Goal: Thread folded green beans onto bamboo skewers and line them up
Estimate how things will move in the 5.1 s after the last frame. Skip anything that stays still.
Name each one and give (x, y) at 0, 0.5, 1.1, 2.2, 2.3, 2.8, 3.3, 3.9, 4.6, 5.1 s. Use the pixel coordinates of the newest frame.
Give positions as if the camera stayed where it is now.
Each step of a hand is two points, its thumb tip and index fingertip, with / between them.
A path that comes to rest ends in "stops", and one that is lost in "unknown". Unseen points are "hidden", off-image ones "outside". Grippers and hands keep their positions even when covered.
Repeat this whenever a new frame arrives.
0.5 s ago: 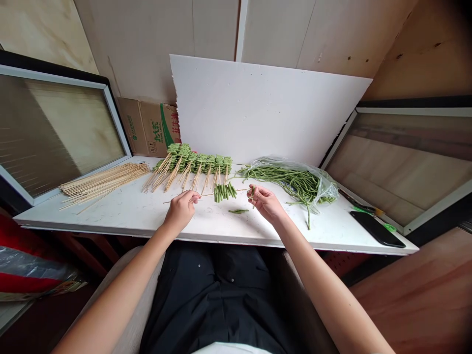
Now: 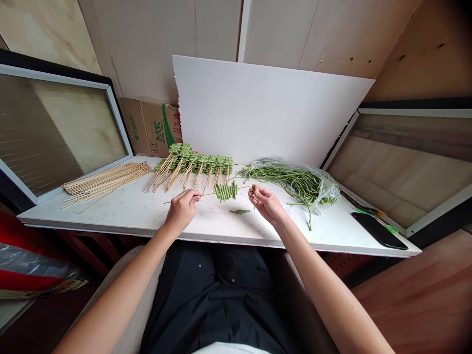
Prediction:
handful of cut green beans: (254, 192) (253, 191) (253, 191) (254, 189) (253, 188) (253, 189) (252, 192) (243, 192) hidden hidden
handful of cut green beans: hidden hidden hidden hidden hidden hidden hidden hidden (250, 209) (249, 196)
right hand: (255, 189)/(253, 187) (255, 189)/(252, 188) (254, 190)/(252, 189) (257, 186)/(254, 185) (257, 186)/(254, 185) (255, 186)/(252, 191) (253, 188)/(250, 191) (244, 192)/(242, 196) (246, 211)/(244, 211) (247, 199)/(248, 198)

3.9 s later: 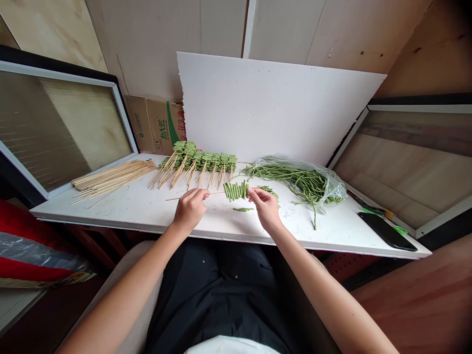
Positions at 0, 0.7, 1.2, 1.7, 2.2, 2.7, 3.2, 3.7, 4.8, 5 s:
handful of cut green beans: hidden (254, 207) (253, 194) (258, 189) (259, 189) (258, 191) (258, 192) (257, 192) (255, 190) (250, 192)
right hand: (249, 190)/(246, 194) (250, 209)/(247, 209) (251, 197)/(252, 196) (261, 186)/(257, 185) (260, 186)/(257, 185) (261, 186)/(258, 187) (259, 187)/(258, 189) (259, 187)/(258, 190) (255, 188)/(254, 191) (252, 191)/(252, 193)

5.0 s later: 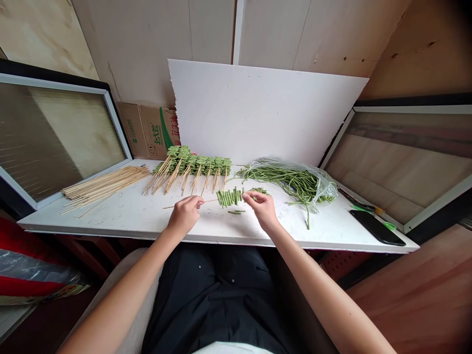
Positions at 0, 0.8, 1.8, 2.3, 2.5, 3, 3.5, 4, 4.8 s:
handful of cut green beans: hidden (243, 208) (249, 191) stops
right hand: (244, 194)/(245, 196) (242, 207)/(238, 206) (251, 190)/(247, 190) stops

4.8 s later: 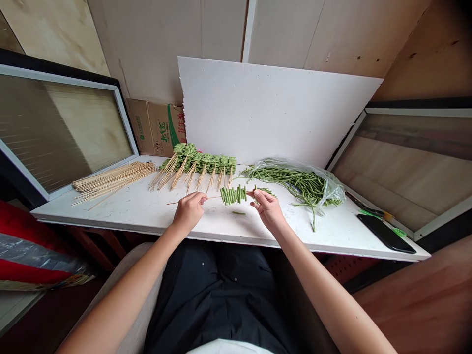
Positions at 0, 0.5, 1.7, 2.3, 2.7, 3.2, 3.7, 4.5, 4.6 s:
short green bean piece: (238, 213) (238, 213) (238, 213) (238, 213) (238, 213) (238, 213) (238, 213) (252, 192) (254, 191)
left hand: (194, 205)/(206, 202) (197, 203)/(208, 202) (202, 201)/(208, 204) (196, 207)/(208, 205) (197, 205)/(209, 204) (198, 202)/(207, 202) (195, 206)/(208, 203) stops
right hand: (255, 191)/(253, 192) (256, 189)/(254, 189) (256, 188)/(254, 191) (253, 191)/(251, 192) (251, 193)/(249, 195) (245, 198)/(246, 200) (244, 196)/(244, 203) (251, 194)/(250, 196) (255, 192)/(252, 193)

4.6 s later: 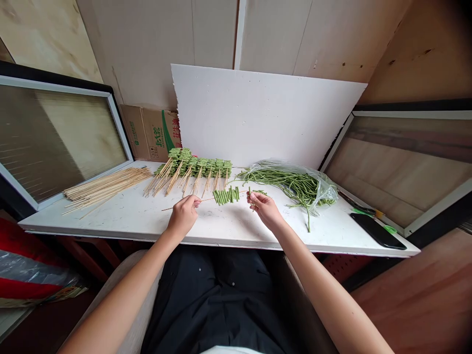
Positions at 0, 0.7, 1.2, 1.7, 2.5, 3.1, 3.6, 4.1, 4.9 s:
bamboo skewer with green bean pieces: (214, 198) (216, 198) (215, 200) (215, 197) (218, 202) (216, 214) stops
left hand: (188, 208)/(200, 205) (190, 207)/(201, 206) (189, 209)/(201, 207) (188, 207)/(200, 205) (190, 211)/(203, 208) (200, 213)/(205, 217) (229, 235)/(227, 216) (228, 242)/(229, 217) (231, 242)/(231, 216)
right hand: (250, 194)/(247, 196) (251, 193)/(248, 193) (250, 194)/(249, 195) (251, 194)/(248, 194) (245, 197)/(247, 204) (239, 206)/(234, 205) (222, 248)/(222, 215) (233, 238)/(231, 206) (231, 235)/(227, 215)

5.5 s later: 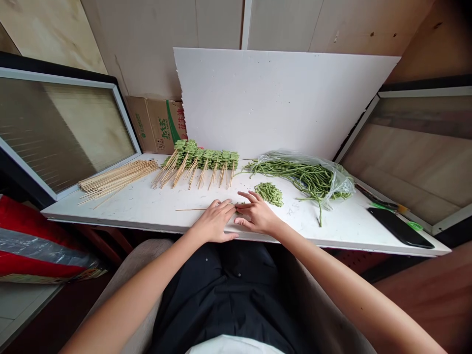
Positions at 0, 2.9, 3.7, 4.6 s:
bamboo skewer with green bean pieces: hidden (233, 153) (242, 157) (239, 151)
left hand: (239, 235)/(240, 213) (229, 160)/(226, 162) (241, 163)/(237, 167) (245, 167)/(236, 164)
right hand: (234, 223)/(232, 214) (239, 162)/(237, 166) (235, 159)/(240, 163) (239, 155)/(240, 161)

